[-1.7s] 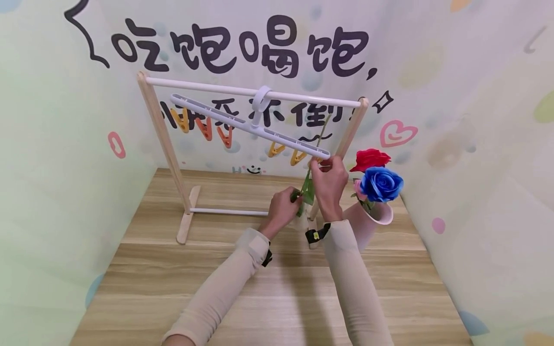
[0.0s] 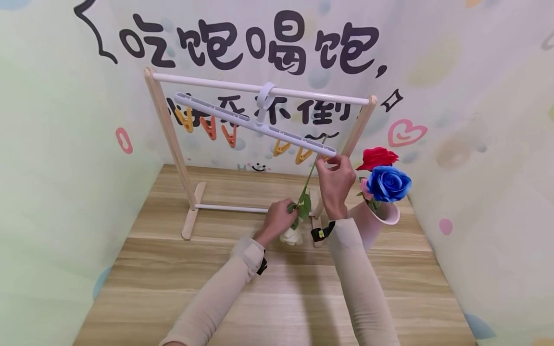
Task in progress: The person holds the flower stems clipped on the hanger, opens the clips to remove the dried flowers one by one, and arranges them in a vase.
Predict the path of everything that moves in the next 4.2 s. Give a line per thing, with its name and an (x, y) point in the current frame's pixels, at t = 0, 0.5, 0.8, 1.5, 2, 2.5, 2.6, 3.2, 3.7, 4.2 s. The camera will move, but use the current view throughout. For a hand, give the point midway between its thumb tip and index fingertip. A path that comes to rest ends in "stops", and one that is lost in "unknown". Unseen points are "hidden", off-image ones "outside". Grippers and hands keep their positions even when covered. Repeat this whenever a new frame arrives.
white rose with green stem: (301, 207) (297, 213) (295, 215) (290, 216) (283, 216) (276, 214) (275, 214) (271, 218) (266, 219) (264, 221)
yellow-orange clip: (330, 161) (329, 159) (329, 158) (327, 147) stops
left hand: (297, 210) (291, 219) (290, 220) (286, 220) (277, 221) (269, 219) (268, 218) (262, 221) (255, 222) (253, 221)
right hand: (325, 155) (327, 154) (329, 153) (326, 157) (296, 182) (281, 200) (281, 201) (279, 208) (274, 212) (273, 216)

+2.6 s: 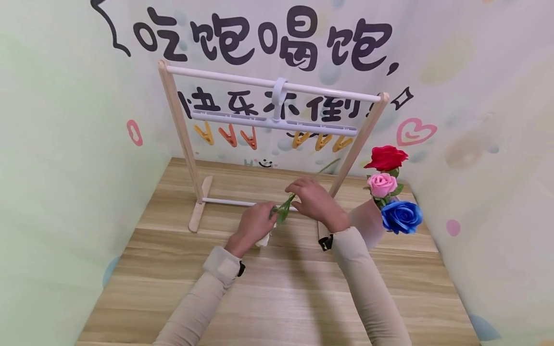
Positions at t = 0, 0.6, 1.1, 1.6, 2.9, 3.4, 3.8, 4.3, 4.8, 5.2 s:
white rose with green stem: (282, 210) (278, 214) (274, 215) (272, 216) (291, 190) (302, 176) (323, 155) (393, 125) (489, 100) (509, 106)
left hand: (275, 214) (269, 217) (262, 217) (261, 216) (277, 191) (283, 201) (301, 201) (325, 197) (344, 204) (356, 203)
right hand: (289, 197) (286, 204) (282, 208) (280, 212) (308, 203) (317, 195) (330, 181) (382, 158) (446, 132) (469, 132)

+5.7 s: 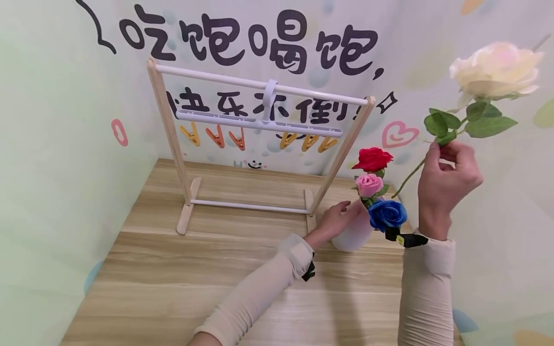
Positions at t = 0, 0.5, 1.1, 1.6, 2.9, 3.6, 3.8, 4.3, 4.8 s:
white rose with green stem: (467, 117) (451, 128) (437, 139) (424, 150) (402, 169) (401, 180) (401, 183) stops
left hand: (352, 204) (358, 202) stops
right hand: (436, 141) (427, 150) (415, 159) (401, 169) (387, 192) unknown

